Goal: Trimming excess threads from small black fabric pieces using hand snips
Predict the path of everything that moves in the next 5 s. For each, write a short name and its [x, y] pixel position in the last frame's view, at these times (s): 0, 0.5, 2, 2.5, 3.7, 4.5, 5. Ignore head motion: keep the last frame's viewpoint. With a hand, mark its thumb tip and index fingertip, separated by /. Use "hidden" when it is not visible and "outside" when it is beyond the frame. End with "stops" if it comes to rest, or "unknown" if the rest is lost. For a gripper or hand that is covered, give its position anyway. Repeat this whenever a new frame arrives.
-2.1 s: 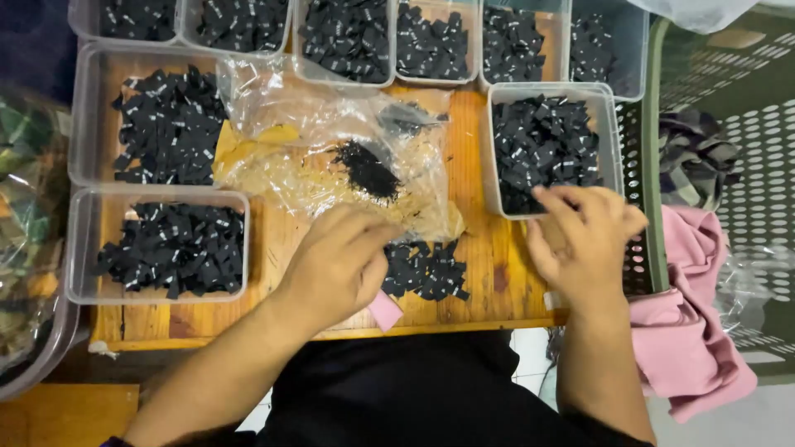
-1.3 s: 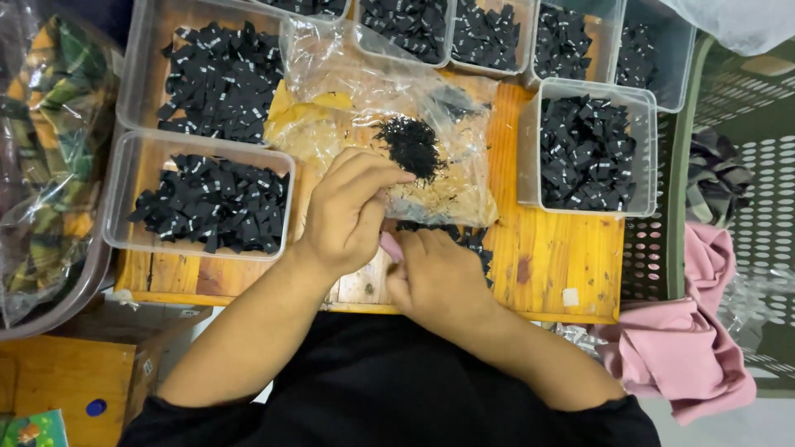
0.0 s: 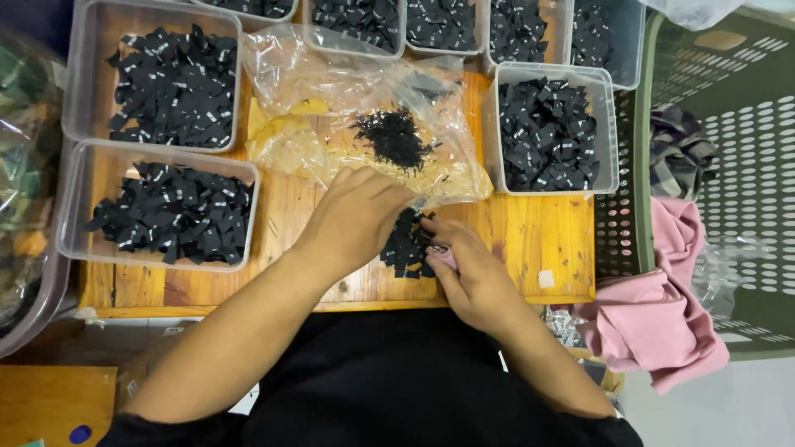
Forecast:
pink-handled thread snips: [439, 253] [380, 251] [432, 247] [469, 237] hidden hidden [471, 264]
small heap of black fabric labels: [409, 245] [378, 233] [399, 251] [416, 247] stops
left hand: [404, 201]/[413, 199] [337, 264]/[353, 258] [359, 252]/[376, 227] [371, 250]/[381, 232] [376, 227]/[384, 208] [386, 206]/[391, 198] [389, 194]/[396, 186]
right hand: [429, 261]/[429, 247] [380, 257]/[380, 249] [424, 252]/[422, 240] [453, 241]/[454, 224] [616, 321]/[605, 310] [639, 300]/[647, 313] [445, 285]/[464, 261]

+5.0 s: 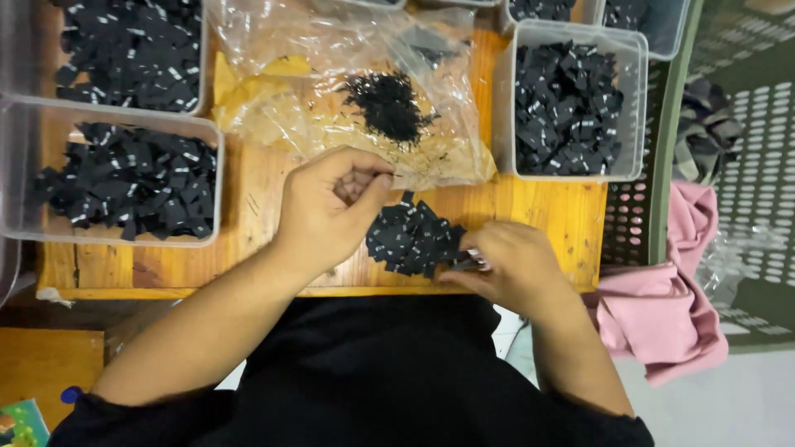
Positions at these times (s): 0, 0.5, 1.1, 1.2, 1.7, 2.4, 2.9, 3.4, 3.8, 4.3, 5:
pink-handled thread snips: [471, 261] [475, 211] [442, 185] [435, 195] [423, 199] [415, 174] [418, 185] [413, 185] [419, 183] [409, 204] [444, 201]
small black fabric label: [391, 175] [409, 169] [371, 184] [365, 187] [359, 187] [353, 177] [363, 183] [367, 177] hidden hidden hidden
left hand: [382, 178]/[389, 169] [400, 174]/[412, 157] [369, 181]/[366, 177] [358, 186]/[380, 182] [418, 189]/[410, 188] [413, 199]/[393, 180] [404, 182]/[403, 187] [429, 202]/[410, 185] [423, 202]/[418, 183] [425, 217]/[413, 196] [435, 202]/[441, 194]
right hand: [440, 276]/[463, 252] [496, 216]/[453, 209] [428, 206]/[432, 172] [425, 204]/[412, 180] [408, 223]/[410, 195] [418, 193]/[411, 169] [407, 212]/[413, 187] [422, 185]/[415, 210] [426, 187]/[418, 211] [422, 209]/[400, 206] [441, 204]/[422, 216]

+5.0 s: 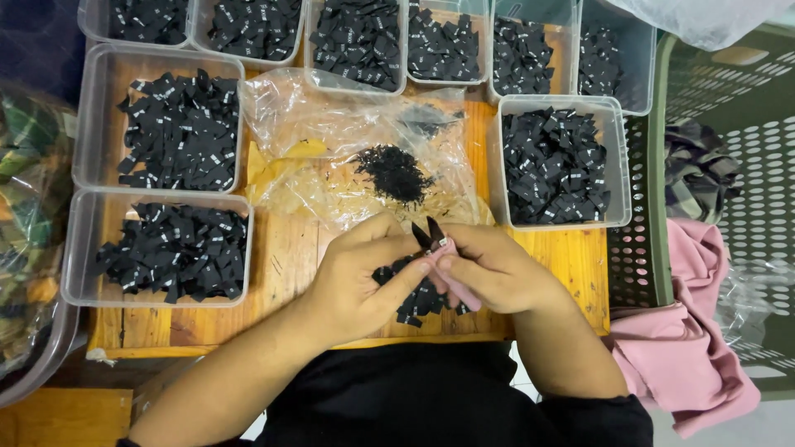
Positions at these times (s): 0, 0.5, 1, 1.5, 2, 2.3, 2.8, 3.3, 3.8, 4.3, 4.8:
pink-handled thread snips: [443, 255] [465, 233] [453, 231] [457, 240] [443, 234] [433, 234] [431, 237] [425, 236] stops
left hand: [432, 257]/[438, 250] [391, 223]/[408, 203] [394, 214]/[392, 210] [394, 220]/[397, 216] [388, 213]/[389, 195] [385, 214]/[385, 200] [388, 213]/[390, 203] [390, 220]/[392, 212] [392, 221]/[394, 213] [392, 224]/[397, 220] [392, 222]/[397, 225]
right hand: [441, 257]/[425, 268] [461, 239]/[438, 232] [458, 234]/[422, 216] [469, 253]/[432, 229] [439, 244]/[432, 238] [441, 235]/[427, 248] [429, 238]/[423, 239] [429, 238]/[423, 244] [429, 236]/[422, 246] [429, 238]/[423, 246] [426, 242]/[425, 250]

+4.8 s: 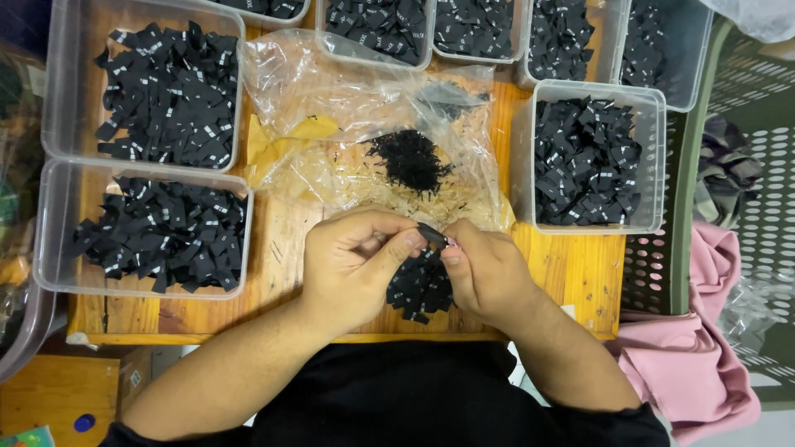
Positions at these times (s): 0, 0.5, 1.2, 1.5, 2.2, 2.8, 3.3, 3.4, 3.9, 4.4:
pink-handled thread snips: [446, 242] [459, 230] [470, 226] [463, 225] [470, 218] [487, 229] [482, 234] [477, 238] [473, 233] [466, 239]
small black fabric label: [419, 228] [419, 221] [398, 216] [410, 214] [418, 213] hidden hidden hidden hidden hidden
left hand: [418, 231]/[423, 233] [415, 223]/[421, 219] [403, 218]/[403, 190] [408, 218]/[406, 200] [387, 216]/[397, 188] [365, 278]/[357, 266] [129, 141]/[142, 134] [131, 144]/[134, 124] [363, 311]/[370, 288] [372, 274]/[384, 268]
right hand: [450, 249]/[445, 254] [471, 233]/[454, 248] [487, 225]/[462, 250] [478, 224]/[455, 250] [490, 214]/[459, 245] [503, 236]/[470, 253] [494, 247]/[472, 252] [487, 254]/[467, 258] [484, 252]/[466, 255] [475, 245]/[454, 249]

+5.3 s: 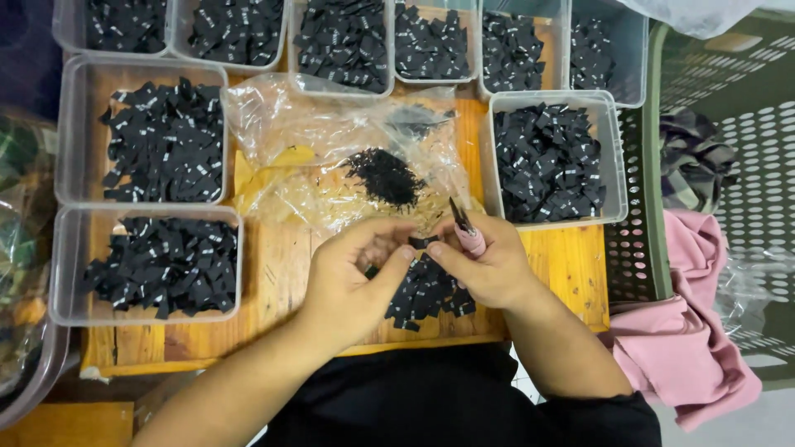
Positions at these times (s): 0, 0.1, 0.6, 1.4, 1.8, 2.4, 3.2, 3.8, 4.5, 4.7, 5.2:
pink-handled thread snips: [467, 232] [466, 235] [471, 231] [432, 239] [429, 242] [426, 240] [425, 238] [426, 234] [448, 225] stops
small black fabric label: [422, 241] [421, 240] [419, 220] [397, 223] [398, 228] [397, 227] [396, 225] [399, 222] [387, 206] [384, 210] [391, 213]
left hand: [410, 251]/[416, 224] [423, 246]/[432, 218] [409, 224]/[420, 215] [395, 223]/[397, 223] [395, 225]/[401, 227] [396, 222]/[401, 226] [396, 221]/[401, 230] [396, 221]/[402, 229] [387, 219]/[381, 198] [386, 226]/[387, 197] [390, 221]/[384, 215]
right hand: [432, 244]/[432, 233] [424, 242]/[426, 233] [434, 226]/[432, 222] [434, 240]/[425, 239] [429, 245]/[423, 240] [429, 245]/[421, 245] [429, 242]/[423, 248] [436, 236]/[432, 247] [458, 222]/[440, 252] stops

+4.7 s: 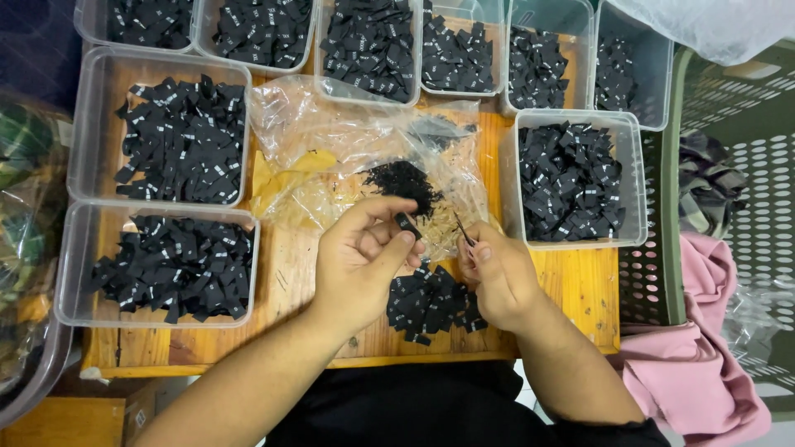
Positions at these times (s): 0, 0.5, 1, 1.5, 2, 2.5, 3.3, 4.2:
pink-handled thread snips: [468, 242] [466, 242] [446, 245] [438, 245] [439, 246] [437, 246] [415, 321] [488, 211]
small black fabric label: [407, 225] [415, 228] [417, 228] [417, 232] [419, 233] [418, 232] [344, 188] [403, 217]
left hand: [409, 240]/[411, 211] [414, 236]/[408, 230] [410, 233]/[412, 219] [412, 236]/[418, 228] [414, 238]/[419, 230] [413, 237]/[417, 231] [340, 202]/[341, 180] [404, 237]/[403, 201]
right hand: [487, 239]/[463, 269] [481, 239]/[460, 266] [452, 249]/[444, 253] [445, 253]/[437, 251] [449, 252]/[440, 257] [445, 253]/[440, 258] [396, 356]/[435, 318] [457, 225]/[446, 208]

